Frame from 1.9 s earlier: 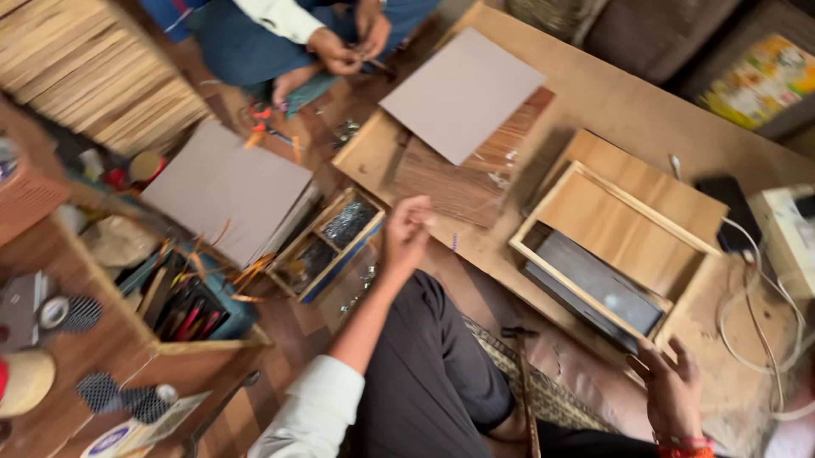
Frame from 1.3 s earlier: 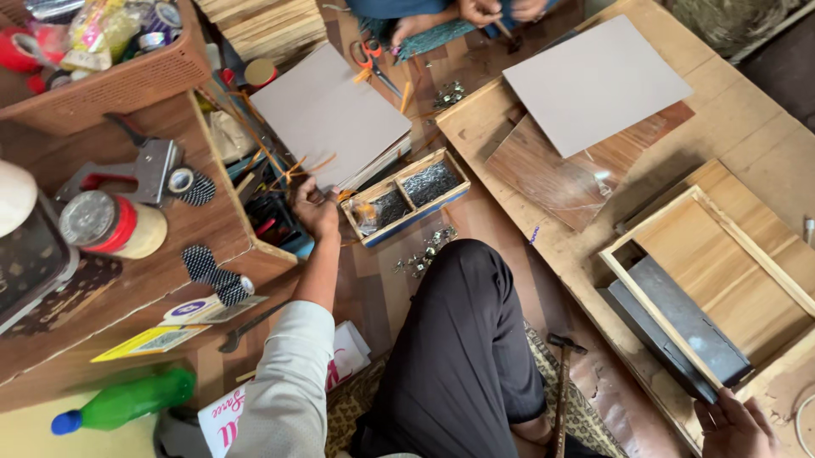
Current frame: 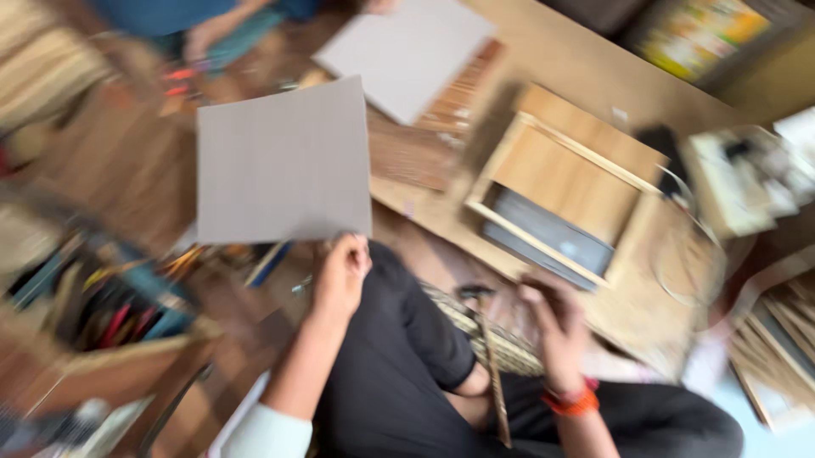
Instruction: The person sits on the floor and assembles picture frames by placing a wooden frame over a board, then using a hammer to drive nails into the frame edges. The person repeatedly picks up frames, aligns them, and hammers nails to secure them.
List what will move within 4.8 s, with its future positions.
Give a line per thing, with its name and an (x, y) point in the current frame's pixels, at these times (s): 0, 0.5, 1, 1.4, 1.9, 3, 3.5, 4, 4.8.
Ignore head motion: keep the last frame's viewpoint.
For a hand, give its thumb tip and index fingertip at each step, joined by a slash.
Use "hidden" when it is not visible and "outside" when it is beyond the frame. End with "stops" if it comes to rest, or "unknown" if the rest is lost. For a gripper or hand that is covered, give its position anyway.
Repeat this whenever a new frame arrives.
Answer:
pale grey laminate sheet: (285, 163) (578, 184) (585, 191) (575, 185) (580, 183) (603, 220) (578, 180) (568, 176) (567, 175)
light wooden frame: (563, 204) (563, 204) (563, 204) (563, 204) (563, 204) (563, 204) (555, 186) hidden hidden
left hand: (357, 240)/(352, 252) (474, 250)/(470, 245) (474, 210)/(476, 194) (457, 201)/(457, 185) (460, 200)/(459, 184) (561, 168)/(570, 140) (463, 203)/(469, 174) (454, 197)/(455, 183) (450, 199)/(454, 183)
right hand: (529, 292)/(529, 277) (604, 271)/(629, 246) (598, 285)/(599, 271) (589, 275)/(591, 265) (593, 272)/(594, 262) (597, 268)/(617, 250) (586, 270)/(597, 254) (590, 262)/(592, 255) (591, 266)/(590, 258)

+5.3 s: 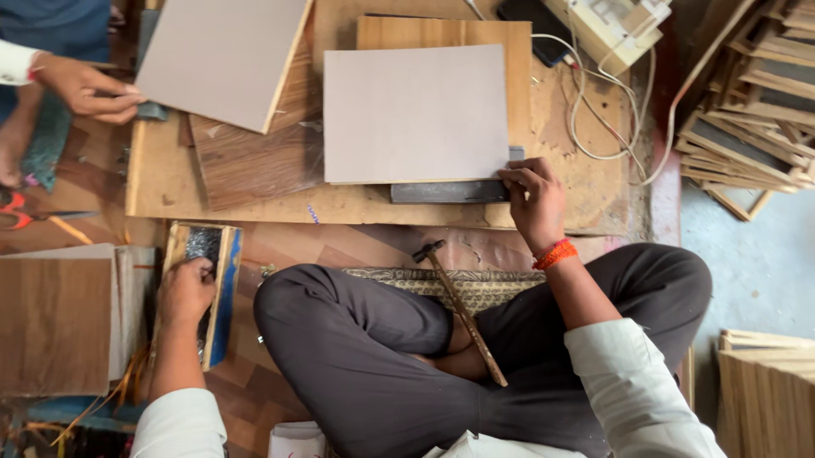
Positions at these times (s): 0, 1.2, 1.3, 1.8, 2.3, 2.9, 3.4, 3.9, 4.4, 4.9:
pale grey laminate sheet: (416, 114) (438, 114) (439, 111) (431, 112) (435, 135) (454, 106) (443, 98) (441, 98) (434, 111) (416, 105)
left hand: (213, 274)/(211, 259) (352, 162)/(350, 164) (351, 165)/(349, 162) (345, 172)/(342, 170) (347, 180)/(337, 176) (388, 171)/(383, 166) (372, 176)/(370, 174) (377, 179)/(374, 182) (360, 125)/(352, 131) (343, 171)/(336, 168)
right hand: (512, 181)/(501, 173) (520, 181)/(519, 176) (521, 179)/(519, 173) (519, 179)/(516, 173) (511, 189)/(514, 170) (499, 211)/(498, 190) (491, 195)/(488, 188) (497, 189)/(495, 180) (476, 214)/(494, 186) (500, 172)/(503, 163)

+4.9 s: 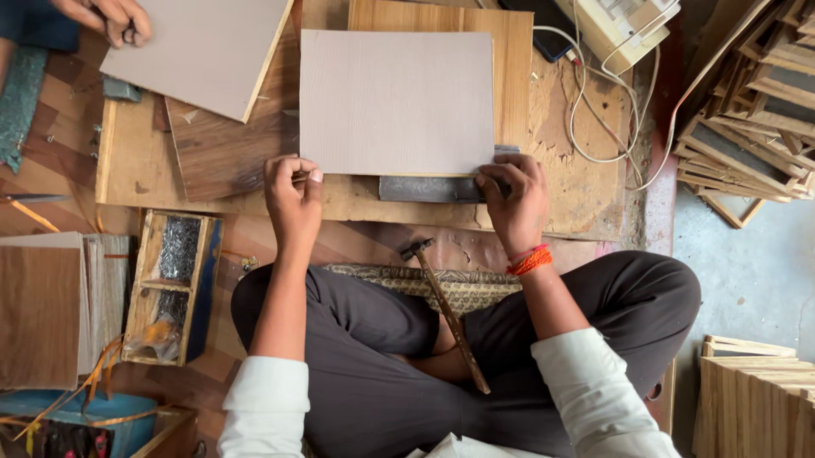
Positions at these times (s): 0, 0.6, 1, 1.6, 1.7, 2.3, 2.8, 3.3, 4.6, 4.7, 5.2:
pale grey laminate sheet: (396, 103) (400, 103) (397, 106) (401, 103) (400, 103) (394, 104) (396, 105) (398, 107) (382, 110) (379, 104) (385, 102)
wooden-handled hammer: (447, 314) (447, 314) (447, 314) (447, 314) (443, 314) (521, 233) (517, 229) (557, 227) (495, 261) stops
left hand: (317, 170)/(310, 167) (315, 170)/(309, 169) (408, 163)/(408, 162) (470, 175)/(463, 171) (470, 176)/(463, 174) (466, 178)/(461, 174) (469, 176)/(465, 174) (446, 175)/(471, 145) (306, 171)/(290, 154) stops
right hand: (483, 179)/(487, 169) (491, 186)/(483, 178) (491, 190)/(482, 180) (470, 266)/(460, 240) (438, 338)/(438, 283) (533, 299)/(542, 265) (534, 295)/(536, 255) (556, 285)/(575, 259) (485, 209)/(497, 155) (478, 201)/(488, 142) (489, 183)/(487, 138)

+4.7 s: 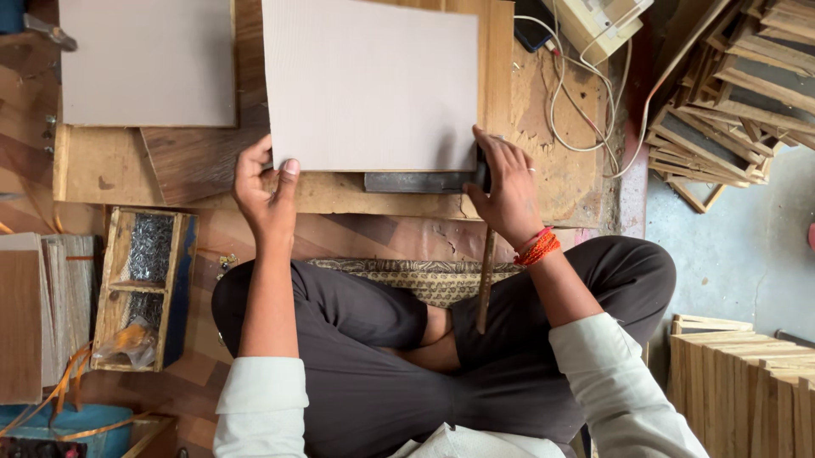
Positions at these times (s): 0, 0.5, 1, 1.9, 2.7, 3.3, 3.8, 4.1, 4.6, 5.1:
right hand: (472, 186)/(482, 126) (483, 167)/(482, 121) (484, 164)/(501, 118) (478, 135)/(490, 108) (468, 137)/(476, 113) (467, 140)/(474, 116) (468, 137)/(476, 120) (469, 136)/(478, 118) stops

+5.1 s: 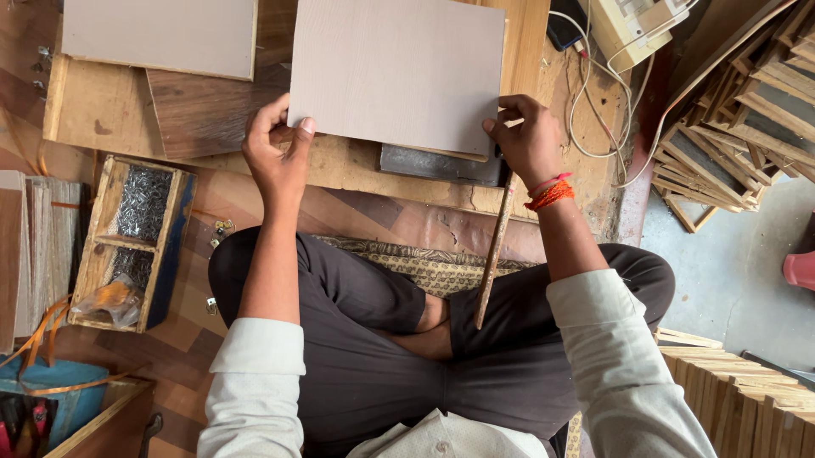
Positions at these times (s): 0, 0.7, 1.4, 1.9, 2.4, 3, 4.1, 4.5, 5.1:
pale grey laminate sheet: (396, 71) (397, 72) (400, 70) (404, 72) (410, 66) (411, 68) (401, 63) (403, 67) (412, 58)
left hand: (312, 119)/(295, 99) (309, 122)/(290, 100) (313, 116)/(297, 94) (325, 132)/(298, 96) (330, 128)/(313, 104) (324, 131)/(314, 108) (157, 201)/(144, 204) (330, 130)/(333, 128) (476, 145)/(475, 137)
right hand: (489, 123)/(503, 104) (487, 134)/(499, 110) (468, 162)/(463, 155) (525, 116)/(543, 78) (494, 157)/(496, 146) (492, 159)/(493, 151) (480, 148)/(483, 144) (488, 161)/(482, 151) (487, 238)/(542, 201)

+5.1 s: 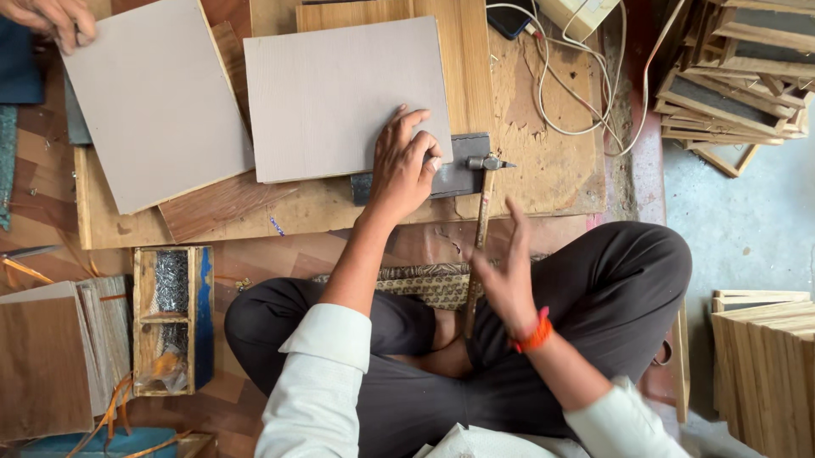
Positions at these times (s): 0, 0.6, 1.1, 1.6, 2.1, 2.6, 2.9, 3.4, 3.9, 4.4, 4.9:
pale grey laminate sheet: (348, 99) (347, 100) (346, 102) (346, 102) (345, 103) (348, 105) (352, 107) (431, 95) stops
wooden-handled hammer: (481, 239) (479, 209) (494, 203) (496, 197) (487, 203) (490, 216) (494, 216) (453, 216) (451, 217) (434, 209) (440, 211)
left hand: (436, 160)/(431, 154) (433, 160)/(428, 154) (437, 159)/(430, 155) (418, 157)/(433, 131) (418, 159)/(433, 130) (399, 159)/(405, 135) (284, 198)/(277, 181) (365, 188)/(361, 179) (293, 220)/(286, 201) (172, 303)/(174, 296) (179, 300)/(178, 287)
right hand: (469, 251)/(511, 202) (501, 267)/(506, 229) (508, 265)/(512, 233) (517, 258)/(516, 235) (509, 268)/(510, 234) (512, 280)/(505, 230) (510, 277)/(507, 231) (474, 273)/(471, 229) (470, 273)/(466, 230) (458, 270)/(451, 227) (462, 272)/(458, 229)

